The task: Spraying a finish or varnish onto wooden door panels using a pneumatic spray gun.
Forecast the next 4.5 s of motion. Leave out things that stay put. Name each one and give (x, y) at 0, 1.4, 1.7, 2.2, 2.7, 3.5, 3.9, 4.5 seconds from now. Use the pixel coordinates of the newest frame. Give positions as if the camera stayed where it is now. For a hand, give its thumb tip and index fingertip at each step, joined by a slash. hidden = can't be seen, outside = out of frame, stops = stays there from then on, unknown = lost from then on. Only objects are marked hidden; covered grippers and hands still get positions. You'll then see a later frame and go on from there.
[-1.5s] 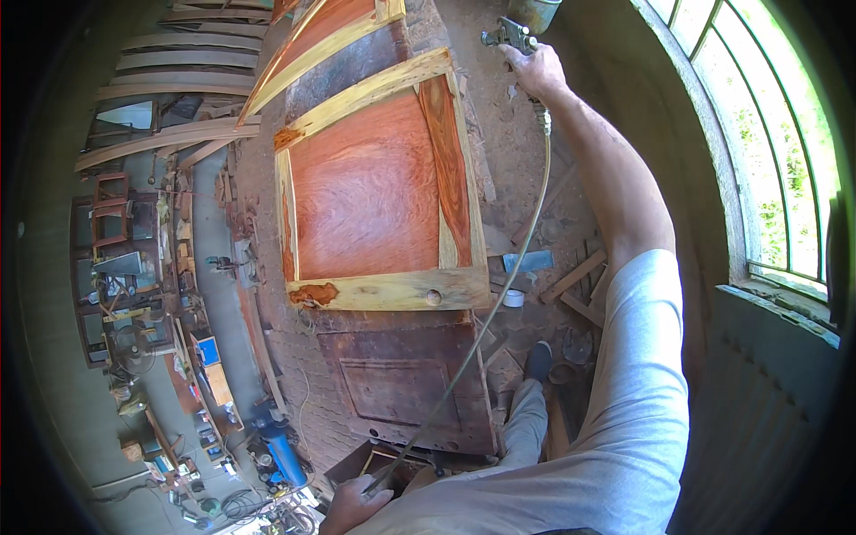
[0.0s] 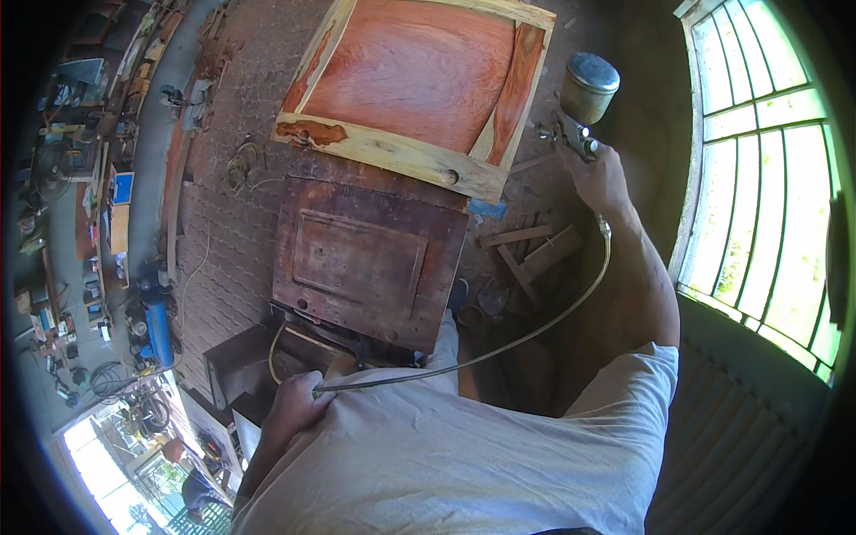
metal spray gun with cup: (579, 127) (604, 85) (612, 47) (559, 207) (437, 386) (268, 385) (253, 359) (174, 226)
yellowish air hose: (515, 342) (509, 279) (506, 239) (480, 402) (283, 377) (202, 359) (202, 353) (158, 280)
left hand: (335, 394)/(317, 389) (320, 376)/(301, 367) (324, 372)/(304, 369) (312, 379)/(301, 369) (235, 325)/(229, 320) (264, 393)/(255, 368) (246, 370)/(251, 357) (170, 240)/(177, 245)
right hand: (567, 152)/(572, 152) (586, 91)/(586, 107) (595, 52)/(600, 66) (548, 235)/(554, 237) (404, 373)/(415, 356) (239, 393)/(255, 379) (224, 390)/(236, 364) (238, 318)/(261, 306)

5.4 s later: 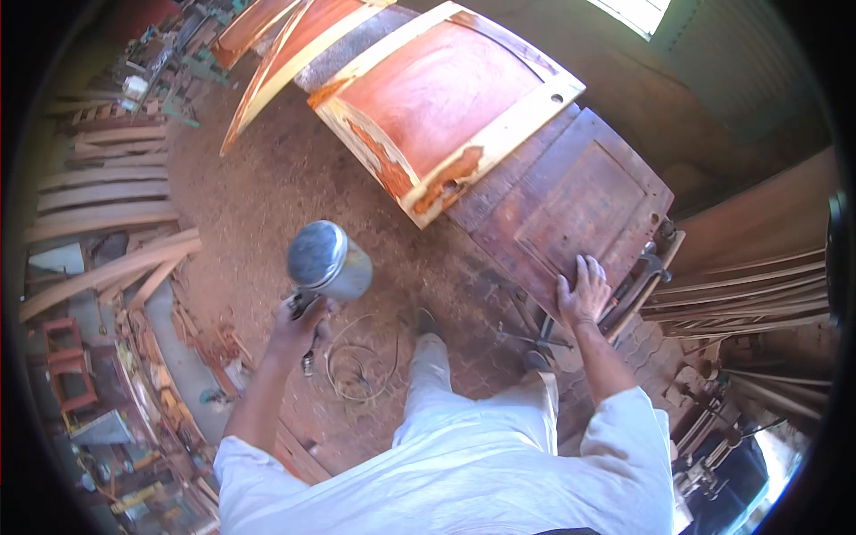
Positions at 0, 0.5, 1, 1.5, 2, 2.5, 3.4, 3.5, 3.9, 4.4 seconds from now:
metal spray gun with cup: (318, 278) (287, 159) (508, 60) (479, 79) (367, 146) (559, 83) (478, 231) (461, 253) (477, 248) (590, 145)
yellowish air hose: (358, 395) (251, 285) (394, 200) (396, 225) (325, 313) (449, 256) (403, 295) (397, 300) (376, 318) hidden
left hand: (322, 298)/(325, 307) (288, 180)/(285, 193) (503, 82)/(488, 93) (472, 100)/(454, 111) (347, 160)/(337, 165) (544, 101)/(526, 107) (458, 246)/(446, 246) (438, 271)/(427, 272) (455, 267)/(443, 267) (565, 153)/(559, 153)
right hand: (562, 281)/(582, 257) (569, 286)/(589, 261) (564, 286)/(585, 262) (566, 282)/(586, 260) (470, 387)/(472, 380) (503, 399)/(496, 398) (545, 386)/(543, 388) (545, 382)/(542, 383) (535, 402)/(538, 397) (558, 414)/(554, 420)

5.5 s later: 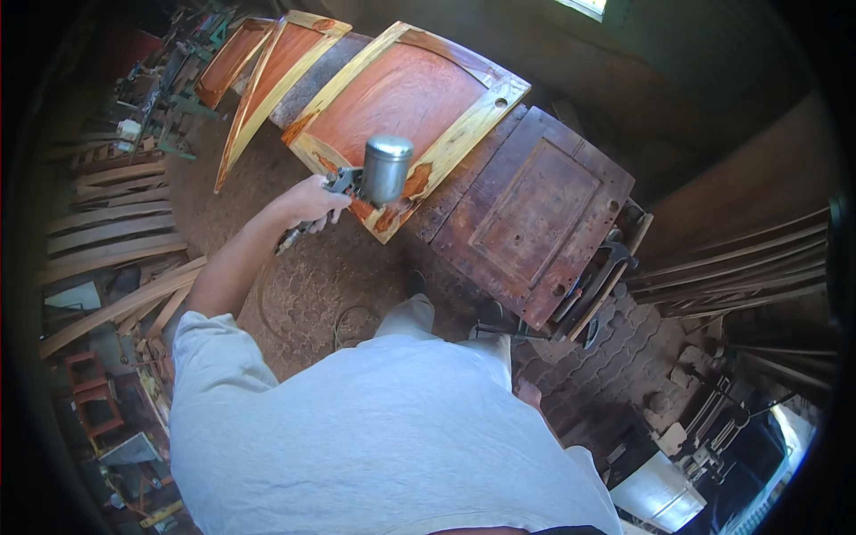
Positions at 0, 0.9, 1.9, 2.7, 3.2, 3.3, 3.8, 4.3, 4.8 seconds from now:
metal spray gun with cup: (364, 178) (363, 124) (427, 66) (315, 178) (353, 193) (346, 200) (427, 88) (338, 146) (283, 117)
yellowish air hose: (267, 321) (254, 177) (334, 196) (216, 253) (244, 270) (231, 262) (323, 223) (242, 236) (252, 256)
left hand: (348, 204)/(341, 210) (349, 132)/(343, 136) (419, 81)/(411, 93) (299, 194)/(300, 195) (334, 204)/(328, 206) (328, 209)/(322, 208) (412, 112)/(404, 117) (319, 162)/(319, 160) (269, 133)/(262, 138)
right hand: (518, 376)/(516, 382) (415, 375)/(421, 374) (421, 379)/(420, 378) (442, 387)/(441, 387) (453, 388)/(453, 387) (453, 392)/(451, 391) (426, 407)/(424, 408) (440, 392)/(440, 393) (467, 378)/(467, 376)

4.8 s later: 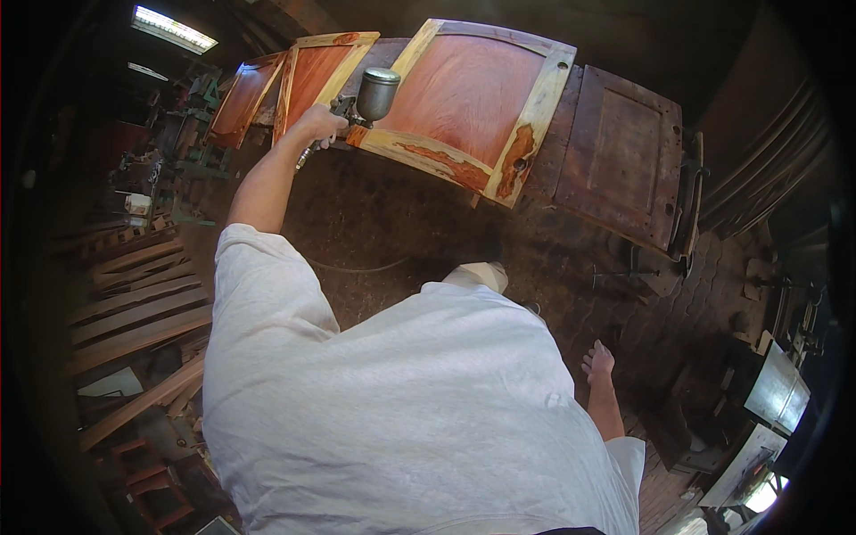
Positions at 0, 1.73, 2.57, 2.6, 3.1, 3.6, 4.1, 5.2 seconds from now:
metal spray gun with cup: (361, 104) (403, 32) (323, 95) (324, 96) (393, 25) (396, 11) (356, 51) (472, 11)
yellowish air hose: (348, 269) (337, 165) (333, 149) (333, 149) (332, 140) (349, 106) (310, 151) (365, 88)
left hand: (347, 123)/(338, 131) (395, 46)/(391, 53) (316, 106)/(313, 112) (317, 106)/(313, 112) (385, 37)/(382, 46) (394, 21)/(390, 31) (351, 64)/(349, 72) (460, 24)/(449, 31)
right hand: (597, 341)/(594, 342) (533, 308)/(532, 310) (535, 284)/(534, 287) (534, 280)/(533, 284) (514, 327)/(514, 331) (481, 323)/(483, 330) (524, 274)/(522, 278) (487, 321)/(484, 326)

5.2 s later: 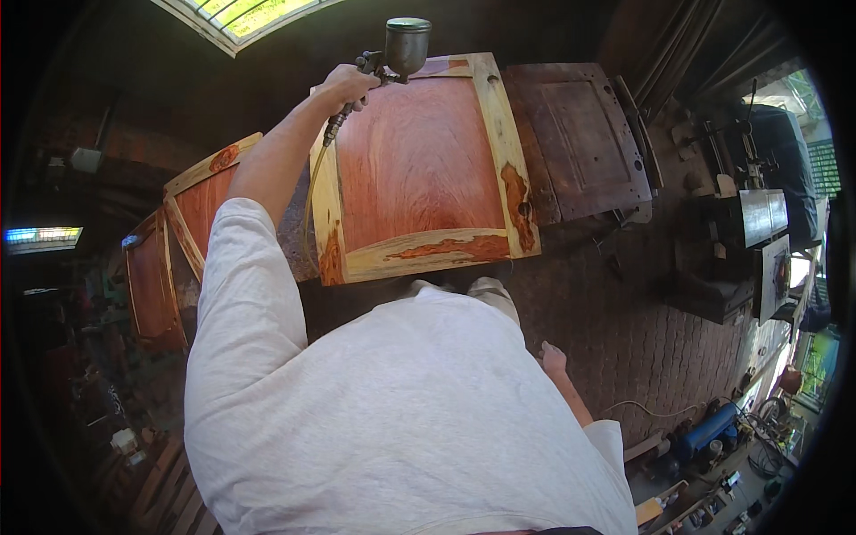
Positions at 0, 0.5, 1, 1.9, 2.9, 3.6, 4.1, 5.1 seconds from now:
metal spray gun with cup: (387, 60) (439, 67) (450, 170) (419, 89) (398, 97) (393, 199) (396, 97) (379, 153)
yellowish air hose: (308, 214) (337, 224) (359, 322) (417, 261) (407, 258) (354, 347) (383, 266) (329, 327)
left hand: (379, 83)/(368, 95) (435, 89)/(424, 98) (440, 196)/(427, 203) (425, 113)/(418, 123) (407, 120)/(402, 129) (394, 221)/(389, 225) (401, 121)/(394, 130) (376, 177)/(370, 185)
right hand: (543, 341)/(540, 344) (519, 353)/(522, 354) (575, 287)/(572, 289) (553, 295)/(549, 294) (391, 171)/(381, 176) (421, 309)/(407, 307) (570, 315)/(567, 316) (560, 313)/(557, 313)

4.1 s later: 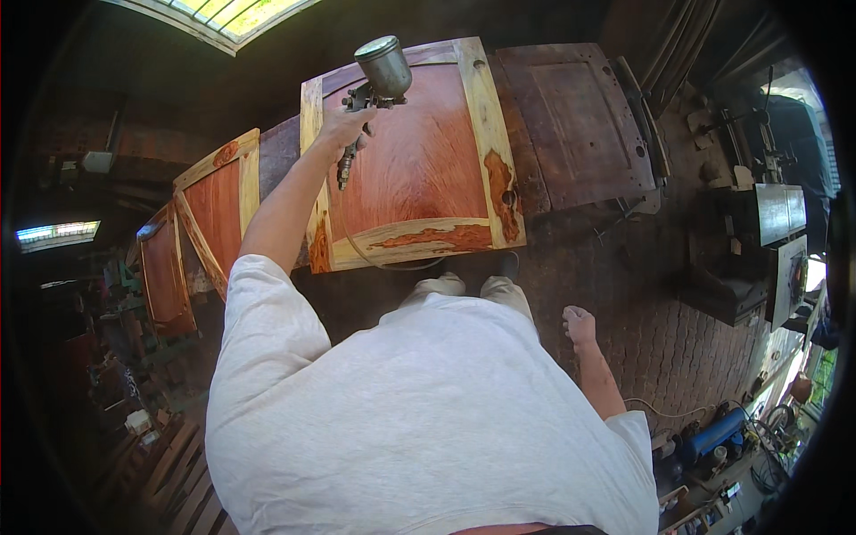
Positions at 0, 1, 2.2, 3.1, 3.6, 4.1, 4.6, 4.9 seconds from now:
metal spray gun with cup: (372, 90) (354, 146) (332, 163) (333, 131) (318, 169) (323, 84) (305, 144) (295, 195)
yellowish air hose: (364, 255) (307, 313) (289, 335) (330, 299) (289, 337) (330, 250) (310, 312) (288, 353)
left hand: (377, 113)/(372, 122) (351, 170)/(347, 177) (327, 187)/(323, 195) (336, 153)/(332, 165) (315, 194)/(312, 203) (330, 105)/(327, 116) (306, 167)/(303, 181) (292, 217)/(290, 227)
right hand: (565, 308)/(563, 309) (557, 305)/(554, 305) (564, 288)/(560, 288) (545, 313)/(543, 313) (559, 286)/(555, 286) (547, 325)/(546, 328) (548, 296)/(545, 298) (554, 280)/(552, 282)

